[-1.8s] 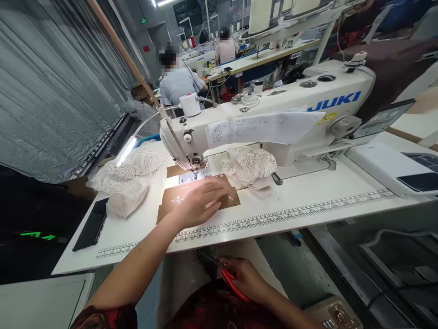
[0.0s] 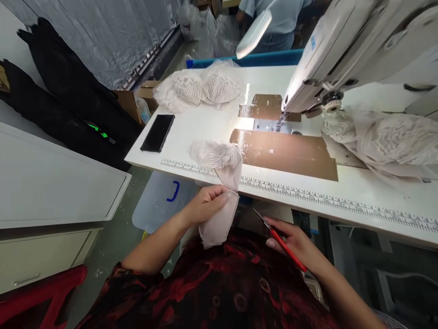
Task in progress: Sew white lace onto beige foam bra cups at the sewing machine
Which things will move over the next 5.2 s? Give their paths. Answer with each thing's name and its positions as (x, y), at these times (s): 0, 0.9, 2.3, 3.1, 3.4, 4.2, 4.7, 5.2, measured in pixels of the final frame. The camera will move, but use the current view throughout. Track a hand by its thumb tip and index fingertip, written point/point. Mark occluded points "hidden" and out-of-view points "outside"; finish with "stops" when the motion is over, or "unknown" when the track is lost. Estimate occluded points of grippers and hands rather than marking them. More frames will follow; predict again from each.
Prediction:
red-handled scissors: (277, 238) (240, 227) (252, 232) (271, 237) (262, 239) (254, 234) (256, 235) (300, 248)
beige bra cup with white lace: (219, 189) (218, 183) (226, 170) (209, 225) (213, 228) (214, 230) (215, 230) (218, 231)
left hand: (232, 198)/(232, 202) (215, 210)/(218, 214) (221, 204)/(226, 203) (219, 215)/(226, 218) (222, 217)/(230, 218) (225, 220)/(233, 222) (225, 220)/(233, 221) (223, 213)/(231, 217)
right hand: (264, 238)/(254, 219) (235, 235)/(227, 212) (245, 237)/(240, 226) (257, 240)/(250, 225) (251, 244)/(244, 232) (243, 241)/(238, 226) (244, 236)/(243, 231) (282, 252)/(269, 235)

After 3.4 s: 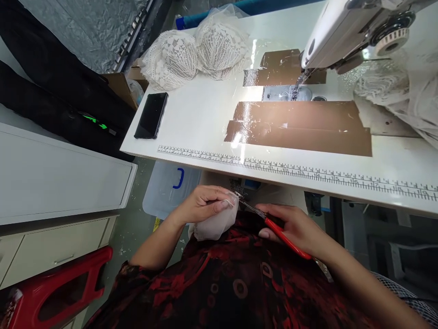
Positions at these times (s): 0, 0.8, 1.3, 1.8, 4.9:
red-handled scissors: (274, 228) (265, 223) (267, 223) (317, 237) hidden
beige bra cup with white lace: (217, 220) (218, 223) (218, 222) (216, 221) (184, 110)
left hand: (227, 205)/(237, 206) (231, 208)/(240, 209) (231, 208)/(240, 208) (229, 202)/(237, 205) (252, 109)/(257, 92)
right hand: (261, 231)/(253, 218) (252, 228)/(246, 212) (253, 223)/(251, 217) (297, 240)/(281, 220) unknown

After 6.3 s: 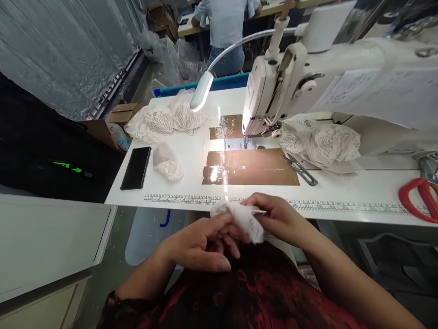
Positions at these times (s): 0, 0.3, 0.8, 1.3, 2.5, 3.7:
beige bra cup with white lace: (240, 220) (245, 229) (244, 203) (244, 204) (237, 181) (227, 199)
left hand: (229, 258)/(242, 223) (236, 237)/(244, 196) (235, 197)/(234, 201) (239, 213)/(240, 201) (234, 208)/(232, 198) (227, 200)/(227, 184)
right hand: (254, 218)/(253, 217) (246, 238)/(247, 234) (255, 189)/(251, 195) (246, 198)/(250, 204) unknown

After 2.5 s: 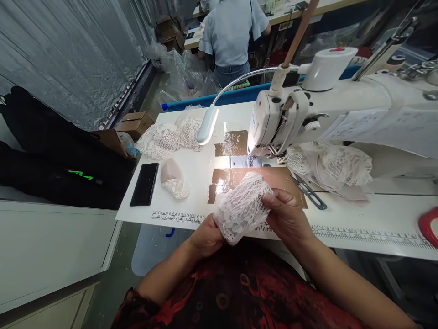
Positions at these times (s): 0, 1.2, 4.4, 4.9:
beige bra cup with white lace: (242, 207) (231, 228) (201, 167) (238, 174)
left hand: (239, 238)/(238, 225) (232, 230)/(233, 211) (213, 163)/(208, 170) (255, 186)/(250, 190)

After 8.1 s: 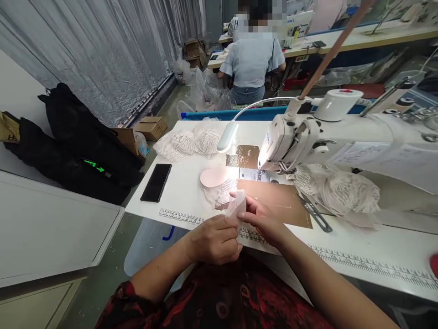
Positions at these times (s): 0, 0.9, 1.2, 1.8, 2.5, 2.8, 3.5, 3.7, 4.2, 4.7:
beige bra cup with white lace: (235, 207) (250, 207) (257, 217) (341, 224) (268, 233) (266, 229) (256, 216) (254, 224) (250, 233) (252, 230)
beige bra cup with white lace: (218, 186) (218, 186) (218, 186) (195, 178) stops
left hand: (240, 245)/(231, 249) (252, 242)/(236, 244) (254, 229)/(245, 228) (223, 203)/(223, 179) (251, 244)/(255, 196) (247, 235)/(253, 215) (238, 211)/(239, 213) (226, 204)/(232, 219) (253, 233)/(247, 225) (253, 217)/(249, 220)
right hand: (239, 212)/(231, 197) (257, 205)/(261, 208) (266, 211)/(270, 220) (318, 238)/(310, 238) (259, 222)/(255, 222) (266, 235)/(267, 225) (284, 209)/(271, 218) (275, 215)/(280, 225) (254, 220)/(256, 226) (254, 213)/(259, 222)

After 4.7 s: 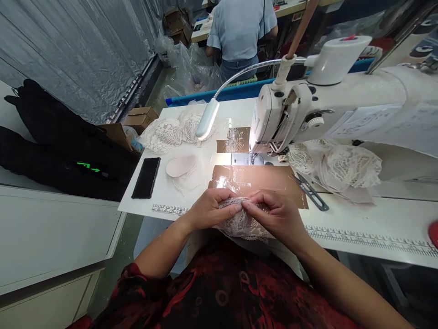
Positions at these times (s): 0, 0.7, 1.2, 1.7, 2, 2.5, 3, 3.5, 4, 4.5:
beige bra cup with white lace: (243, 219) (244, 225) (225, 169) (238, 175) (236, 164) (235, 160) (234, 162) (237, 199) (238, 200) (245, 197)
left hand: (242, 207)/(239, 209) (243, 194)/(236, 200) (240, 171)/(238, 175) (250, 178)/(253, 177) (250, 172)/(255, 167) (246, 168)/(254, 162) (241, 167)/(248, 157) (239, 177)/(247, 167) (244, 179)/(229, 173) (249, 189)/(252, 184)
right hand: (244, 202)/(250, 210) (249, 193)/(249, 198) (271, 176)/(263, 177) (260, 181)/(253, 180) (261, 177)/(253, 171) (263, 177)/(252, 170) (262, 176)/(252, 169) (258, 184)/(249, 183) (256, 186)/(249, 186) (266, 181)/(259, 185)

